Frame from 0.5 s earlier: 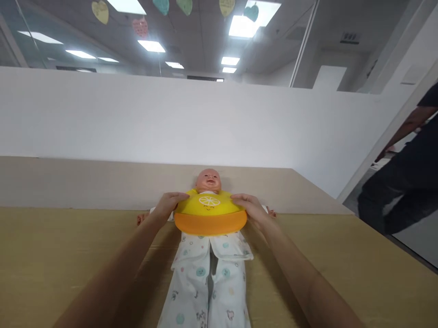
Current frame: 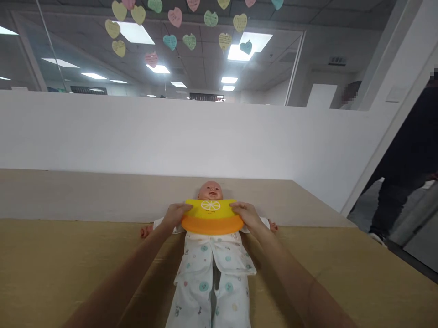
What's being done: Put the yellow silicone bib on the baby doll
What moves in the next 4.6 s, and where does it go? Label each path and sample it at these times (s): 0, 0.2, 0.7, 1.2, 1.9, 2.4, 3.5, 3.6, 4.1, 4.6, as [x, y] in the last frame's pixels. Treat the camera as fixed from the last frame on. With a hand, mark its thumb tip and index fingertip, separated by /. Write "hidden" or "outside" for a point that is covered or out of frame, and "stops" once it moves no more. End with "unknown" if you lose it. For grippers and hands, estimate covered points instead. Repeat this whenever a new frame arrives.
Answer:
left hand: [191, 207]/[194, 209] [189, 209]/[193, 212] [167, 232]/[173, 223] [168, 231]/[174, 225] [184, 282]/[184, 279] [180, 280]/[183, 281] [182, 274]/[186, 272] [180, 274]/[187, 271] [183, 273]/[187, 264] [182, 275]/[196, 257]
right hand: [232, 210]/[230, 207] [234, 212]/[231, 213] [257, 234]/[253, 223] [258, 230]/[254, 220] [249, 280]/[240, 254] [253, 273]/[243, 256] [254, 276]/[241, 258] [254, 277]/[241, 258] [252, 280]/[239, 262] [252, 278]/[240, 255]

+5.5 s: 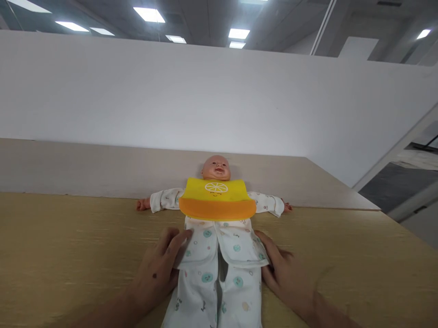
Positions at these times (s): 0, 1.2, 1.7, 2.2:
right hand: [264, 259]/[254, 235] [264, 264]/[252, 236] [279, 225]/[269, 220] [237, 170]/[231, 176]

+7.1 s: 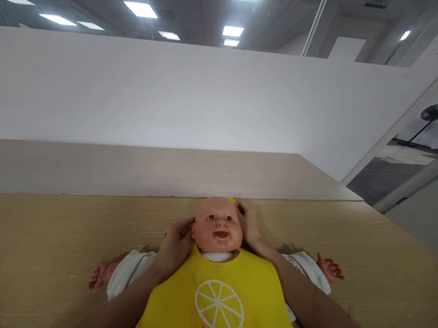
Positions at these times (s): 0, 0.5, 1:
yellow silicone bib with orange pocket: [218, 315] [219, 318] [222, 324]
left hand: [199, 232]/[207, 222] [197, 225]/[201, 225] [201, 236]/[202, 210]
right hand: [232, 205]/[230, 212] [234, 199]/[239, 207] [221, 229]/[216, 210]

